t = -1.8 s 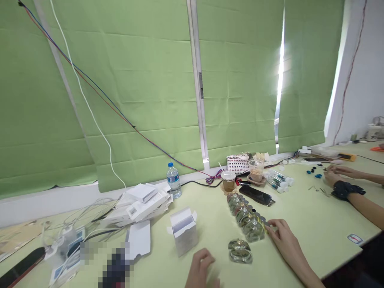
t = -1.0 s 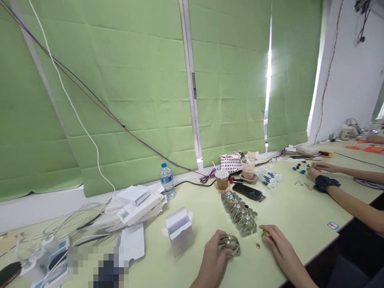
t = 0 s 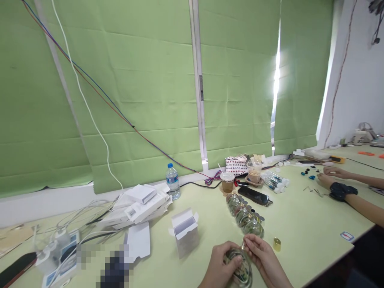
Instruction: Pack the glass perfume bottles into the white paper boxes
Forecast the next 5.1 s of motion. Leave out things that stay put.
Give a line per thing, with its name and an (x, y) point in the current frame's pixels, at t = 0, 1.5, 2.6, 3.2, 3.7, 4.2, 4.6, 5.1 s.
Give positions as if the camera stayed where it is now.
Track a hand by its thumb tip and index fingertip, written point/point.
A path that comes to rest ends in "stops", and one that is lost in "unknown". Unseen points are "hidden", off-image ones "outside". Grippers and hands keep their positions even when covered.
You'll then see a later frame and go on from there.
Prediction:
round glass perfume bottle: (239, 268) (227, 262) (225, 260) (223, 250) (224, 249) (222, 250) (222, 252) (225, 250)
gold perfume cap: (277, 243) (277, 243) (277, 243) (277, 243) (277, 243) (228, 232) (226, 238) (227, 241)
small gold spray nozzle: (244, 243) (226, 233) (224, 236) (223, 234) (225, 235) hidden hidden hidden
left hand: (244, 259)/(243, 253) (226, 249)/(226, 245) (224, 245)/(223, 243) (224, 248)/(222, 238) (226, 248)/(224, 239) (228, 251)/(223, 240) (227, 254)/(219, 243) (206, 257)/(202, 248)
right hand: (245, 240)/(244, 239) (227, 230)/(224, 225) (225, 233)/(222, 231) (242, 230)/(236, 224) (275, 244)/(273, 237) (229, 233)/(226, 225) (227, 243)/(221, 235) (230, 248)/(222, 231)

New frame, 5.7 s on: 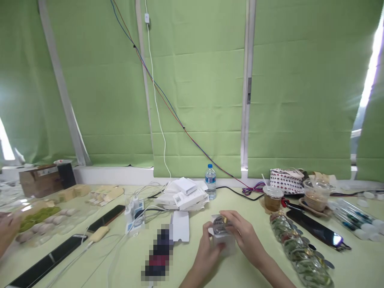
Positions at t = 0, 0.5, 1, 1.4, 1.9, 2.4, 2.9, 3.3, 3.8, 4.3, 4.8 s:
gold perfume cap: (224, 220) (225, 231) hidden hidden hidden hidden hidden hidden hidden hidden hidden
left hand: (222, 244)/(215, 226) (222, 247)/(217, 229) (181, 243)/(177, 232) (173, 266)/(172, 246) (209, 248)/(209, 233) (218, 242)/(211, 225) (219, 232)/(209, 221) (219, 232)/(209, 222) (217, 231)/(220, 228) (217, 231)/(210, 221) (216, 229)/(219, 229)
right hand: (232, 225)/(219, 213) (229, 231)/(221, 230) (228, 229)/(223, 228) (229, 232)/(229, 213) (243, 220)/(241, 215) (243, 222)/(237, 219) (234, 228)/(232, 222) (231, 224)/(226, 224) (232, 220)/(233, 218) (232, 220)/(231, 211) (231, 225)/(225, 223)

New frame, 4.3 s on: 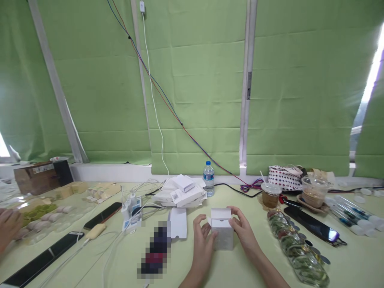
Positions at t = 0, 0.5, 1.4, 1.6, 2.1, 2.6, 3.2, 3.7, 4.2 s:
white paper perfume box: (222, 233) (221, 235) (221, 233) (221, 232) (222, 232) (222, 232) (231, 233) (230, 228) (227, 221)
left hand: (214, 229)/(208, 219) (213, 227)/(216, 227) (211, 226)/(212, 221) (212, 228)/(212, 221) (213, 227)/(214, 220) (214, 228)/(216, 223) (228, 251)/(230, 233) (226, 243)/(219, 215) (221, 233)/(221, 209)
right hand: (230, 217)/(228, 209) (229, 222)/(222, 220) (227, 221)/(220, 219) (227, 222)/(219, 219) (228, 226)/(219, 218) (228, 225)/(218, 221) (236, 220)/(225, 217) (236, 223)/(229, 216) (237, 235)/(232, 207)

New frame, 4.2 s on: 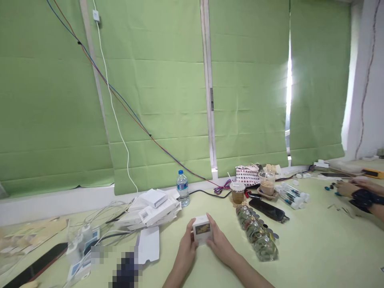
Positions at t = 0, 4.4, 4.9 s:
white paper perfume box: (202, 230) (199, 199) (199, 199)
white paper perfume box: hidden (174, 205) (197, 233)
flat white cardboard insert: (154, 198) hidden (220, 218)
left hand: (196, 245)/(195, 220) (174, 205)/(172, 200) (193, 230)/(196, 222)

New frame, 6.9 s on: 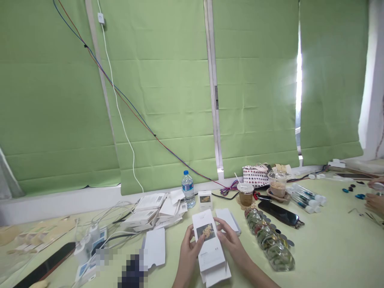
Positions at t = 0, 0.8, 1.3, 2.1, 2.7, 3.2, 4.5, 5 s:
white paper perfume box: (209, 245) (210, 247) (210, 245) (204, 246) (201, 245) (201, 246) (211, 235) (209, 231)
left hand: (204, 233)/(200, 223) (208, 236)/(202, 229) (198, 231)/(209, 229) (196, 232)/(215, 238) (193, 231)/(213, 241) (193, 230)/(215, 240) (197, 233)/(188, 225) (210, 249)/(211, 232)
right hand: (220, 231)/(214, 220) (217, 239)/(215, 224) (217, 235)/(216, 220) (215, 241)/(214, 224) (220, 231)/(212, 223) (221, 228)/(212, 224) (219, 232)/(215, 221) (220, 233)/(214, 221)

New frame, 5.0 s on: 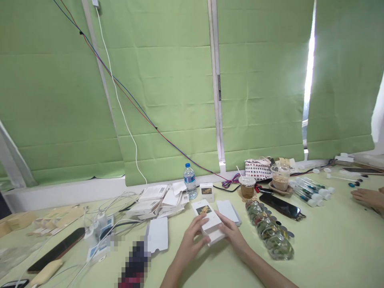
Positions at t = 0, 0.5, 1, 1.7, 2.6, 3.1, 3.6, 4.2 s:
white paper perfume box: (208, 221) (205, 220) (206, 219) (204, 214) stops
left hand: (209, 238)/(210, 222) (204, 230)/(205, 215) (205, 230)/(206, 217) (203, 230)/(205, 215) (209, 234)/(210, 219) (205, 232)/(209, 219) (208, 236)/(210, 220) (208, 238)/(213, 223)

